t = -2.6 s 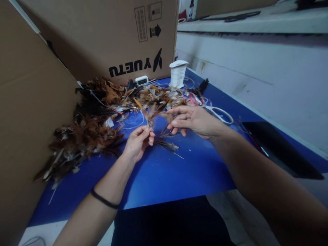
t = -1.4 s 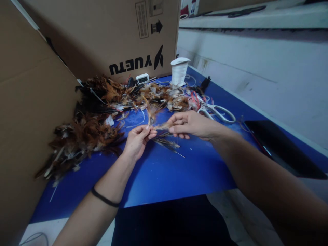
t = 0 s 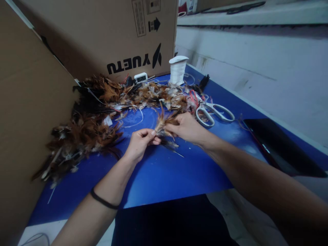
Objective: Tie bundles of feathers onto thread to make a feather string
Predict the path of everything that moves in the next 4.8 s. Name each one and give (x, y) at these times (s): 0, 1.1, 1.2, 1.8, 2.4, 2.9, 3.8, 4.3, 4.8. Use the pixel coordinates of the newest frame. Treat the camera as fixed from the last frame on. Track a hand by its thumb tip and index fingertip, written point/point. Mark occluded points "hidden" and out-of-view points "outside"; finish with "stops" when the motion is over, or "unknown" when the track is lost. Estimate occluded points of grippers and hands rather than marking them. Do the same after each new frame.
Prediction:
small brown feather bundle: (162, 124) (148, 116) (148, 116) (155, 120) (158, 120) (159, 120) (139, 112) (139, 111) (149, 115)
small dark feather: (169, 143) (169, 143) (169, 143) (169, 143) (169, 143) (169, 143) (169, 143) (158, 135) (170, 111)
left hand: (159, 132)/(157, 135) (149, 126)/(148, 129) (149, 126)/(148, 129) (152, 125)/(151, 130) (155, 127)/(155, 132) (155, 127)/(156, 133) (142, 121)/(142, 124) (143, 122)/(142, 125) (150, 125)/(148, 130)
right hand: (164, 126)/(171, 135) (186, 131)/(184, 134) (184, 132)/(184, 135) (158, 128)/(164, 128) (159, 126)/(160, 125) (159, 127)/(159, 127) (168, 124)/(169, 125) (166, 133)/(166, 136) (166, 118)/(168, 118)

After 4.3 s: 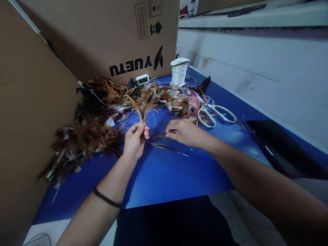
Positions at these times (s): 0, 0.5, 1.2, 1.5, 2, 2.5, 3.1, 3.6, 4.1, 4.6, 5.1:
small brown feather bundle: (141, 113) (151, 116) (157, 121) (158, 121) (160, 121) (156, 117) (133, 107) (123, 106) (135, 110) (142, 116) (146, 117)
red string: (195, 100) (195, 100) (195, 100) (195, 100) (195, 100) (195, 100) (183, 115) (185, 117) (162, 121) (159, 124) (158, 125)
small dark feather: (160, 136) (172, 113) (174, 124) (174, 127) (174, 127) hidden hidden hidden hidden hidden hidden
left hand: (145, 123)/(144, 127) (152, 127)/(150, 131) (159, 132)/(157, 135) (160, 133)/(158, 135) (160, 133)/(158, 136) (154, 129)/(153, 134) (138, 120)/(135, 123) (129, 117)/(127, 120) (138, 120)/(137, 124) (142, 123)/(142, 127) (146, 124)/(145, 128)
right hand: (168, 134)/(168, 137) (168, 120)/(170, 120) (165, 126)/(163, 125) (164, 128)/(162, 129) (165, 129)/(162, 128) (175, 110)/(175, 107) (186, 111)/(183, 110) (157, 135)/(159, 136) (163, 123)/(163, 125) (162, 125)/(162, 129) (162, 126)/(163, 129)

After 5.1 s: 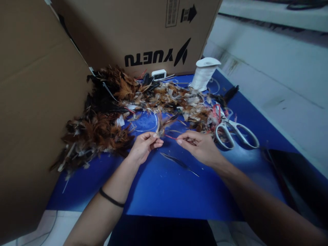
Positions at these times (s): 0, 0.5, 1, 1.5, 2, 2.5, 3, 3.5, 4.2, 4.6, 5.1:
small brown feather bundle: (161, 126) (159, 125) (168, 130) (187, 155) (174, 134) (180, 151) (178, 134) (173, 129) (177, 129) stops
red string: (173, 138) (172, 141) (174, 142) (183, 146) (172, 144) (178, 146) (172, 142) (172, 139) (174, 140) (175, 143) (173, 143)
left hand: (160, 134)/(158, 137) (159, 134)/(157, 136) (162, 135)/(161, 140) (174, 151)/(174, 157) (164, 139)/(164, 142) (169, 150)/(174, 154) (165, 139)/(165, 142) (164, 139)/(165, 140) (165, 149)/(172, 144) (166, 143)/(169, 142) (168, 141)/(162, 135)
right hand: (178, 140)/(178, 142) (178, 142)/(176, 145) (179, 144)/(176, 145) (184, 138)/(179, 139) (170, 149)/(170, 152) (181, 142)/(177, 145) (170, 143)/(167, 144) (171, 142)/(164, 140) (172, 137)/(176, 148) (173, 139)/(173, 147) (173, 140)/(177, 148)

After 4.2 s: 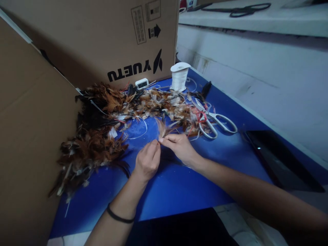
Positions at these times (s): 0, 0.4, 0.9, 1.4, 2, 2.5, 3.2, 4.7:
small brown feather bundle: (163, 131) (163, 131) (162, 131) (161, 133) (162, 134) (163, 138) (169, 149) (163, 141)
red string: (159, 141) (159, 144) (158, 145) (156, 142) (155, 142) (155, 146) (161, 147) (163, 149)
left hand: (157, 151)/(162, 145) (156, 145)/(158, 144) (157, 143)/(152, 139) (153, 142)/(154, 144) (151, 139)/(149, 143) (153, 140)/(152, 143) (164, 148)/(160, 149) (164, 150)/(159, 150)
right hand: (160, 139)/(166, 148) (161, 141)/(163, 148) (161, 142)/(166, 148) (159, 144)/(163, 150) (158, 144)/(162, 149) (160, 152)/(161, 152) (171, 140)/(167, 144) (168, 147)/(165, 152)

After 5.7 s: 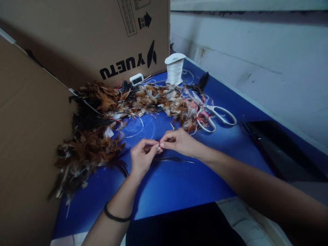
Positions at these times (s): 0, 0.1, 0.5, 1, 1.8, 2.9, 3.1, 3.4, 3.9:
small brown feather bundle: (163, 143) (163, 143) (163, 144) (169, 152) (169, 153) (171, 155) (152, 138) (132, 129) (129, 129)
red string: (159, 144) (159, 144) (159, 144) (158, 141) (158, 141) (162, 142) (166, 139) (167, 133) (167, 131)
left hand: (159, 147)/(156, 145) (159, 146)/(155, 145) (159, 146)/(154, 145) (156, 141)/(149, 142) (154, 141)/(145, 141) (157, 149)/(161, 147) (149, 141)/(151, 145) (141, 135)/(139, 135) (139, 134)/(137, 135)
right hand: (161, 145)/(160, 147) (160, 145)/(159, 147) (160, 145)/(161, 147) (163, 145)/(164, 147) (168, 145)/(170, 149) (167, 141)/(166, 143) (180, 122)/(175, 119) (220, 100)/(216, 98) (208, 111)/(213, 106)

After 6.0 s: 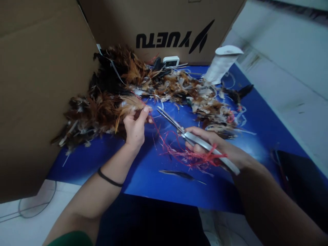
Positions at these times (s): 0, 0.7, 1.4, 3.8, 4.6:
small brown feather bundle: (134, 105) (143, 105) (151, 110) (164, 117) (166, 119)
red string: (184, 156) (180, 162) (181, 165) (169, 159) (169, 159)
left hand: (149, 107)/(150, 111) (155, 111)/(153, 115) (160, 116)/(158, 121) (174, 127)/(168, 130) (176, 130)/(172, 134)
right hand: (188, 148)/(182, 140) (191, 155)/(180, 142) (187, 152)/(178, 148) unknown

